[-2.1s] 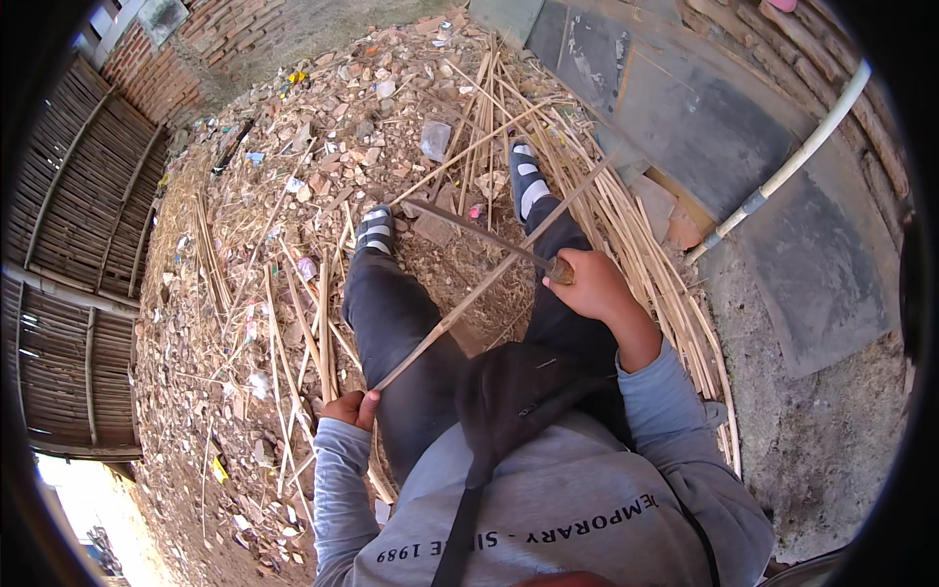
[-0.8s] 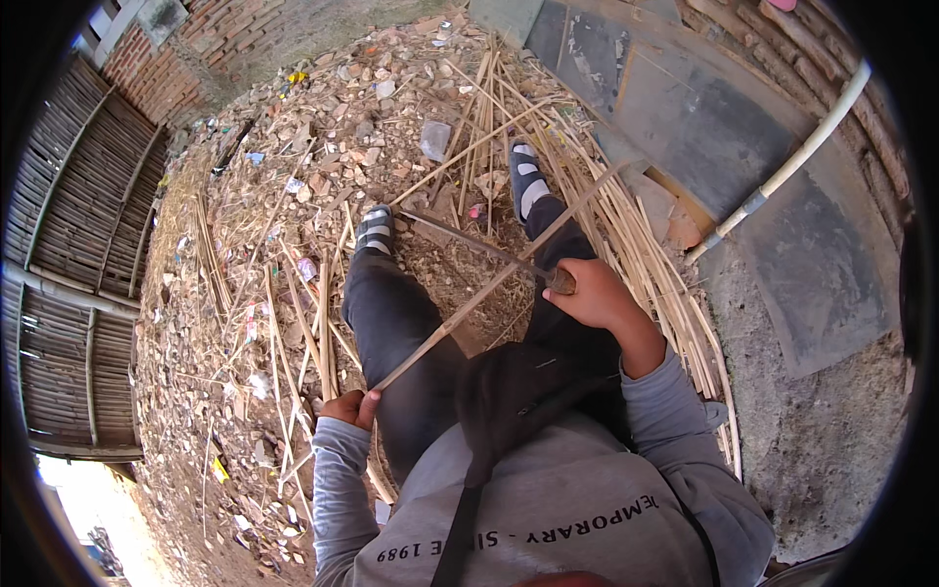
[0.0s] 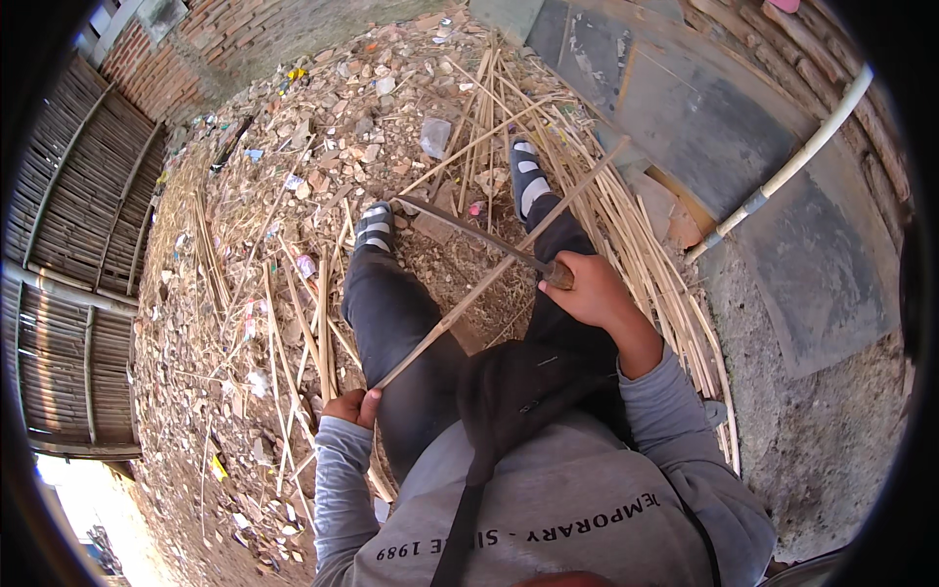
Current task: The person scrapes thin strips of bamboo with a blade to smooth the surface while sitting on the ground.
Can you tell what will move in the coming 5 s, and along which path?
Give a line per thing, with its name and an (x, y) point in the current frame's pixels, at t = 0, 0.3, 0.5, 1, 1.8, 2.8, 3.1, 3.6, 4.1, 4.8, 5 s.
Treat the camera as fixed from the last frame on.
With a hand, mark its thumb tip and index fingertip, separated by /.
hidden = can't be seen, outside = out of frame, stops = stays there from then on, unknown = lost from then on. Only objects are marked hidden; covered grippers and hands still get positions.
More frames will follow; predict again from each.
long knife with wooden handle: (484, 238) (487, 222) (488, 228) (492, 236) (487, 246) (491, 239) (505, 220) (512, 220) (491, 243) (496, 240) (498, 238)
right hand: (545, 288)/(558, 275) (547, 279)/(561, 267) (552, 279)/(565, 266) (559, 280)/(573, 266) (559, 286)/(570, 273) (555, 288)/(566, 274) (559, 278)/(571, 265) (564, 279)/(575, 269) (554, 293)/(569, 282) (547, 297)/(559, 281) (544, 299)/(558, 285)

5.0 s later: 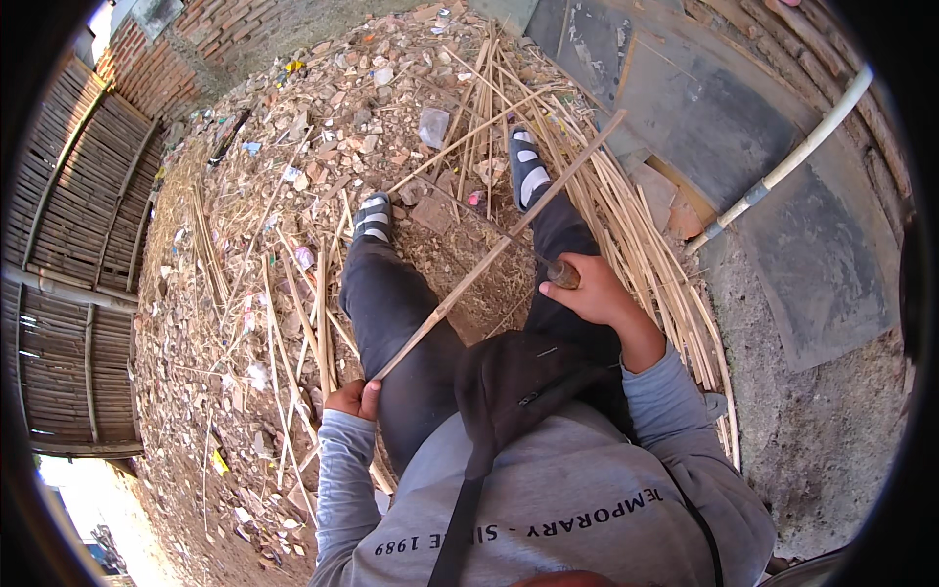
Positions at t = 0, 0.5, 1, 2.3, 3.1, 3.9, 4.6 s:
long knife with wooden handle: (496, 227) (496, 229) (579, 191) (492, 234) (477, 254) (480, 246) (500, 204)
right hand: (543, 289)/(557, 275) (551, 285)/(562, 268) (599, 252)/(613, 239) (570, 270)/(581, 252) (558, 277)/(569, 263) (559, 272)/(567, 259) (566, 251)/(575, 241)

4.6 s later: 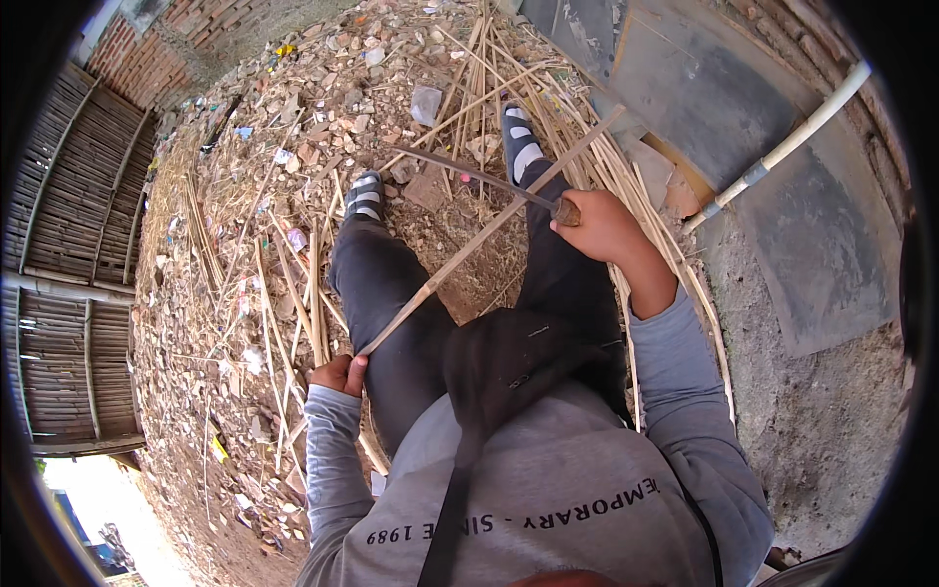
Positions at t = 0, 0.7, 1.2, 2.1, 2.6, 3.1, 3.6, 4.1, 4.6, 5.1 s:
long knife with wooden handle: (487, 179) (464, 218) (458, 227) (465, 247) (469, 235) (492, 211) (471, 213) (476, 202) (493, 181) (497, 181)
thin bamboo strip: (455, 261) (454, 266) (453, 269) (459, 284) (455, 283) (453, 281) stops
right hand: (556, 226)/(565, 216) (546, 247)/(559, 236) (541, 251)/(551, 235) (545, 269)/(556, 257) (551, 259)/(561, 248) (548, 251)/(559, 239) (536, 256)/(545, 243) (537, 248)/(549, 236) (549, 237)/(559, 228) (552, 236)/(563, 227)

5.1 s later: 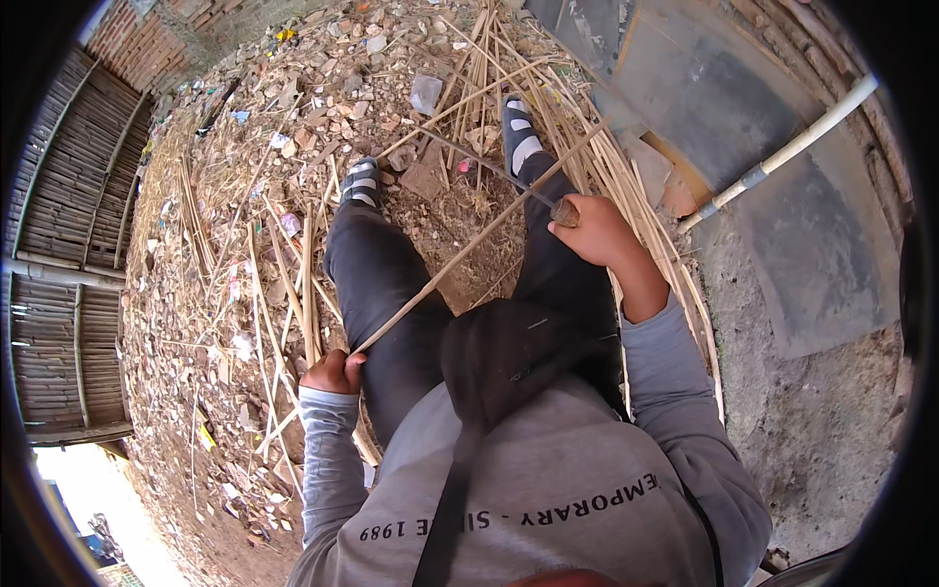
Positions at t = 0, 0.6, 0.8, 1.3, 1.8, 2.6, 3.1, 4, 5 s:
long knife with wooden handle: (499, 170) (439, 234) (445, 229) (482, 173) (492, 162) (448, 232) (452, 233) (452, 229) (428, 245)
left hand: (363, 352)/(341, 368) (363, 350)/(346, 367) (363, 350)/(347, 369) (363, 349)/(346, 371) (361, 347)/(349, 367) (360, 348)/(357, 362) (360, 349)/(354, 365) (367, 355)/(349, 369) (366, 348)/(360, 366)
right hand: (552, 228)/(563, 219) (521, 269)/(529, 254) (527, 257)/(536, 244) (539, 230)/(548, 222) (547, 226)/(561, 219) (529, 252)/(539, 238) (528, 256)/(539, 239) (529, 260)/(538, 239) (515, 260)/(524, 247)

